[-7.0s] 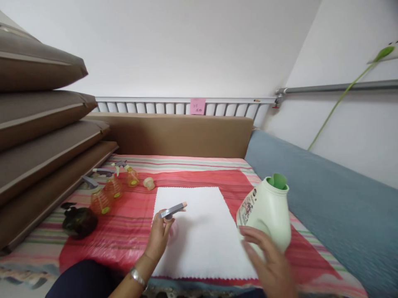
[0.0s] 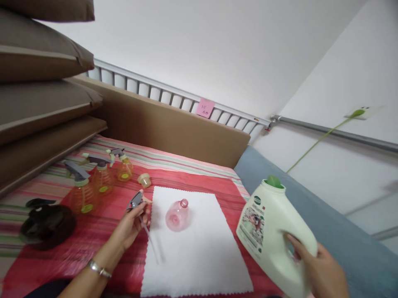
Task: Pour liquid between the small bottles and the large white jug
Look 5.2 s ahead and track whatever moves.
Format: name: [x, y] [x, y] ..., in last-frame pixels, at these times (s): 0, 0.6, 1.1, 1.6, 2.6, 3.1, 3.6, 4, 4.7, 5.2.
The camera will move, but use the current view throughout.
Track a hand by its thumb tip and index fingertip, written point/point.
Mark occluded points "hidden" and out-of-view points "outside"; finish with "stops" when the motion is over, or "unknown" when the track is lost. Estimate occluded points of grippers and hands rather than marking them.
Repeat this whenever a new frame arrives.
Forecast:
large white jug with green spout: [275, 233] [252, 241] [242, 229] [241, 227] [243, 224] stops
grey and peach spray head with tube: [137, 201] [138, 199] [144, 199] stops
right hand: [288, 232]/[295, 244] [257, 227]/[259, 224] [241, 217]/[242, 212] [238, 215]/[241, 210] [238, 210]/[240, 204] [237, 209]/[241, 204] [237, 210]/[240, 204] [237, 209]/[240, 203] [236, 208]/[239, 201] [236, 208]/[238, 200]

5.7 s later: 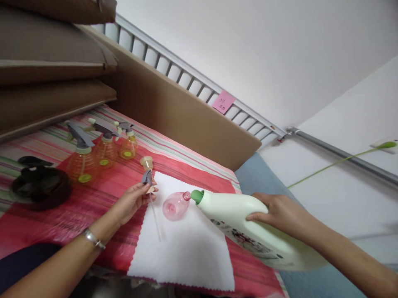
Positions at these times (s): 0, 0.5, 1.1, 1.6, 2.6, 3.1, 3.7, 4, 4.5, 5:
large white jug with green spout: [252, 228] [253, 229] [254, 230] [256, 231] [258, 232] [259, 232] [260, 232] stops
right hand: [246, 212]/[248, 205] [247, 213]/[248, 205] [249, 215]/[250, 207] [250, 214]/[251, 207] [251, 215]/[252, 206] [253, 216]/[254, 208] [253, 215]/[255, 207] [254, 215]/[254, 207] [254, 215]/[256, 207] [257, 215]/[259, 209]

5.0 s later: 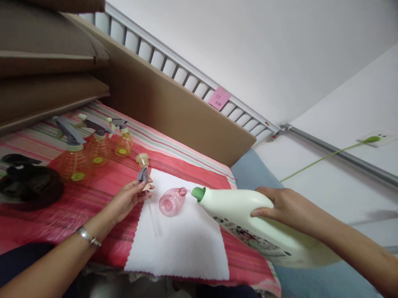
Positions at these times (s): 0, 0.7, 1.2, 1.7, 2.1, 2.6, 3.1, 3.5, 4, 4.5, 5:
large white jug with green spout: [257, 225] [258, 226] [258, 226] [258, 226] [258, 225] [258, 225] [248, 232] [238, 224] [235, 205] [229, 204] [229, 204]
grey and peach spray head with tube: [144, 176] [143, 176] [143, 176] [143, 176] [143, 176] [143, 176] [142, 177] [116, 206] [114, 220] [216, 164] [210, 156]
left hand: [147, 181]/[151, 181] [146, 182]/[151, 182] [146, 182]/[151, 182] [146, 182]/[151, 182] [146, 182]/[151, 181] [145, 182]/[151, 182] [144, 183]/[149, 182] [120, 214]/[121, 206] [125, 228]/[116, 197] [225, 176]/[215, 165] [219, 168]/[210, 160]
right hand: [252, 208]/[254, 203] [252, 207]/[254, 203] [252, 209]/[255, 203] [252, 208]/[255, 203] [251, 208]/[255, 202] [252, 209]/[255, 203] [249, 218]/[251, 212] [255, 228]/[255, 233] [242, 211]/[241, 217] [233, 216]/[232, 212] [235, 217]/[233, 209]

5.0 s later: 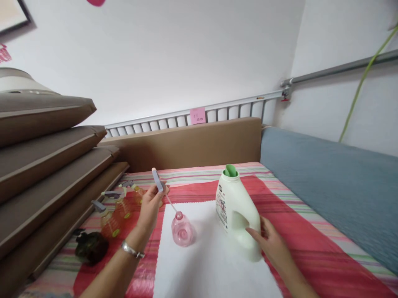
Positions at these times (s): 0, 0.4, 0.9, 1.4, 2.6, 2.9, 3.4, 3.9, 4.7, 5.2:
clear pink bottle: [182, 230] [182, 230] [182, 230] [182, 230] [180, 232] [175, 230] [169, 226] [175, 259] [164, 272] [166, 283]
grey and peach spray head with tube: [158, 182] [160, 180] [174, 207] [172, 208] [163, 212] [152, 213] [128, 212] [131, 220] [119, 234] [120, 238]
left hand: [166, 187]/[166, 183] [167, 186]/[167, 182] [181, 212]/[182, 208] [178, 215]/[177, 211] [169, 217]/[171, 216] [159, 216]/[163, 214] [139, 210]/[147, 204] [143, 229]/[150, 224] [132, 246]/[145, 233] [133, 248]/[146, 236]
right hand: [247, 224]/[251, 215] [245, 225]/[249, 217] [256, 228]/[259, 219] [273, 241]/[273, 234] [183, 239]/[188, 230] [178, 228]/[184, 223] [180, 234]/[184, 216] [196, 240]/[173, 259] [185, 263]/[161, 273] [187, 258]/[152, 295]

